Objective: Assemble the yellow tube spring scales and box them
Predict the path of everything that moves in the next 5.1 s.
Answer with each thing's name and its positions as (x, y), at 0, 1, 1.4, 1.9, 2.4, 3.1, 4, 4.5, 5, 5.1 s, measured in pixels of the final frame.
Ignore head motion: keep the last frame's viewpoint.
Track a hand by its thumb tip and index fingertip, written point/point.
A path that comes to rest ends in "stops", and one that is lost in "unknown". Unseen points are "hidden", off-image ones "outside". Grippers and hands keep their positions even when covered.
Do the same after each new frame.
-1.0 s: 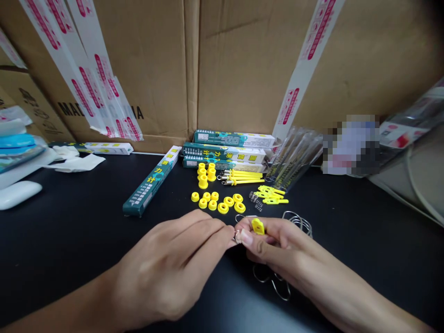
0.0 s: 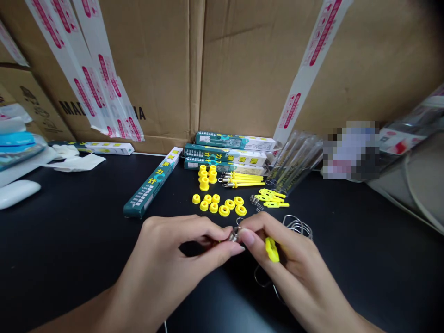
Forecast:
yellow scale rod with spring and hook: (225, 240) (196, 237) (203, 238) (215, 246) (210, 246) (207, 245) (197, 237) (197, 241) (206, 237) (206, 238)
flat yellow plastic hanger tab: (272, 249) (242, 230) (241, 227) (239, 222) (239, 223) (235, 223) (248, 230) (252, 237) (244, 228) (240, 231)
left hand: (242, 247)/(244, 254) (225, 229)/(224, 228) (228, 235)/(225, 233) (239, 243)/(229, 245) (224, 242)/(228, 252) (224, 243)/(232, 242) (218, 230)/(225, 228) (219, 232)/(227, 230) (219, 235)/(223, 233) (219, 234)/(222, 232)
right hand: (242, 232)/(238, 249) (236, 235)/(225, 228) (232, 234)/(231, 234) (236, 229)/(237, 253) (236, 232)/(240, 258) (238, 222)/(234, 230) (244, 223)/(245, 231) (249, 234)/(247, 239) (246, 231)/(240, 231) (245, 233)/(235, 230)

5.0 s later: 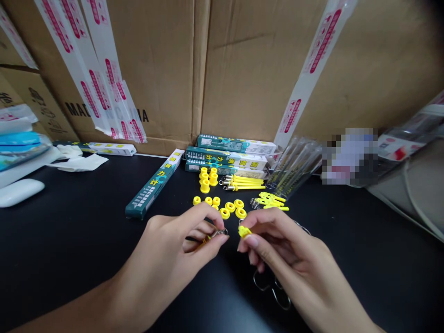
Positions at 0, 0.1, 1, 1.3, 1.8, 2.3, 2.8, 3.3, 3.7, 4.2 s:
yellow scale rod with spring and hook: (207, 240) (207, 240) (202, 242) (202, 242) (200, 242) (201, 241) (201, 240) (190, 257) (180, 273) (178, 273)
flat yellow plastic hanger tab: (244, 231) (240, 234) (240, 237) (239, 238) (235, 240) (232, 238) (231, 238) (227, 234) (227, 238) (237, 246)
left hand: (219, 237)/(223, 235) (219, 236)/(223, 235) (217, 237)/(218, 237) (216, 235)/(218, 237) (218, 233)/(217, 235) (215, 234)/(217, 236) (215, 233)/(216, 235) (223, 230)/(202, 223) (228, 236)/(200, 225) (230, 238)/(224, 235)
right hand: (247, 234)/(240, 234) (245, 236)/(236, 233) (240, 247)/(235, 236) (240, 246)/(234, 236) (244, 243)/(233, 239) (241, 244)/(230, 243) (241, 244)/(230, 246) (227, 242)/(223, 244) (233, 240)/(228, 247) (239, 243)/(232, 247)

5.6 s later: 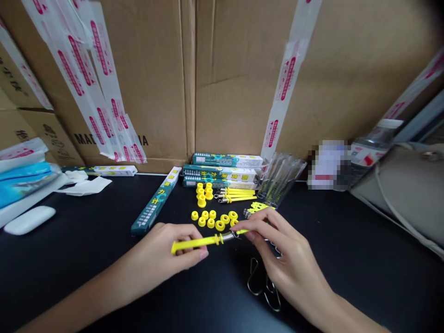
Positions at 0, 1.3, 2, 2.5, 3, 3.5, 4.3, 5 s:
yellow scale rod with spring and hook: (198, 243) (211, 233) (211, 239) (202, 250) (166, 251) (167, 252) (170, 259) (166, 259)
flat yellow plastic hanger tab: (243, 231) (259, 217) (259, 213) (232, 240) (218, 236) (217, 241) (221, 250) (222, 249)
small metal spring: hidden hidden hidden hidden hidden hidden (249, 215) (232, 245)
left hand: (207, 251)/(200, 259) (198, 247)/(205, 241) (203, 246)/(189, 254) (225, 262)/(225, 240) (212, 242)/(218, 243) (214, 247)/(217, 245) (218, 257)/(222, 252) (219, 256)/(222, 248)
right hand: (252, 230)/(232, 229) (257, 213)/(249, 214) (260, 211)/(254, 207) (229, 246)/(225, 239) (259, 210)/(253, 212) (257, 222)/(249, 228) (259, 227)/(250, 223) (232, 254)/(227, 238)

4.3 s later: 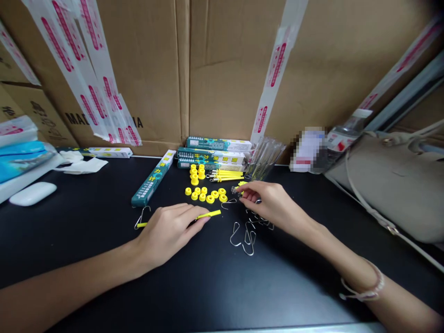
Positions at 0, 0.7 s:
small metal spring: (234, 190) (218, 209)
right hand: (243, 199)/(235, 196) (218, 216)/(215, 204)

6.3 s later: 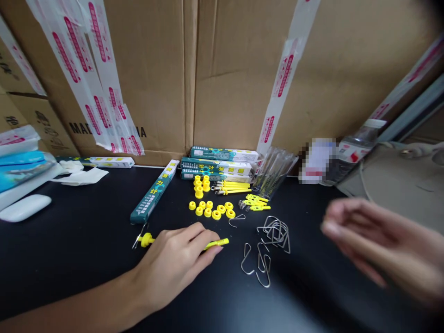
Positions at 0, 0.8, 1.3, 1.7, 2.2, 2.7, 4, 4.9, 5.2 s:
yellow scale rod with spring and hook: (166, 241) (165, 245) (165, 246) (168, 246) (167, 242) (196, 231) (205, 229) (213, 220) (215, 224)
flat yellow plastic hanger tab: (217, 243) (218, 242) (214, 238) (217, 239) (220, 226) (227, 227) (250, 215) (257, 211) (259, 210)
clear plastic tube: hidden (342, 165) (261, 211) (256, 219) (255, 213) (255, 216) (259, 212) (263, 210) (259, 211)
left hand: (217, 245)/(220, 244) (218, 244)/(219, 244) (213, 241)/(216, 240) (214, 242)/(217, 238) (200, 237)/(222, 221) (206, 233)/(206, 218) (215, 244)/(213, 222) (205, 228)/(215, 214) (210, 229)/(223, 217)
right hand: (311, 211)/(314, 204) (311, 177)/(316, 180) (256, 210)/(252, 204) (250, 218)/(246, 212) (249, 214)/(243, 208) (251, 217)/(243, 209) (253, 215)/(248, 206) (255, 210)/(247, 204) (254, 211)/(245, 210)

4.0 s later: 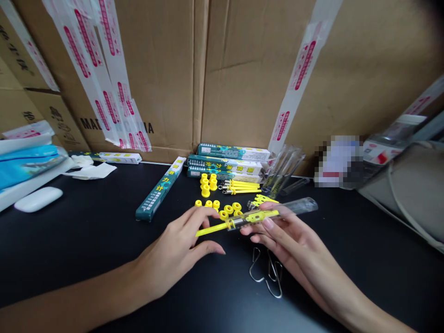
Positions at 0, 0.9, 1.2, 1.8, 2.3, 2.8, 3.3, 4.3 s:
yellow scale rod with spring and hook: (212, 229) (220, 221) (223, 225) (238, 227) (238, 231) (238, 231) (239, 238) (236, 243)
flat yellow plastic hanger tab: (261, 216) (269, 213) (273, 212) (288, 209) (289, 210) (290, 209) (289, 209) (299, 219)
clear plastic tube: (272, 215) (276, 212) (272, 213) (267, 217) (265, 222) (265, 221) (264, 225) (266, 232)
left hand: (222, 246)/(220, 222) (211, 228)/(223, 214) (217, 230)/(231, 217) (222, 245)/(217, 225) (222, 243)/(219, 226) (226, 255)/(219, 231) (224, 260)/(223, 237) (205, 245)/(212, 252)
right hand: (265, 218)/(259, 207) (267, 212)/(257, 205) (266, 213)/(255, 211) (262, 217)/(253, 212) (259, 223)/(250, 215) (259, 223)/(250, 217) (257, 227)/(247, 219) (250, 235)/(251, 234)

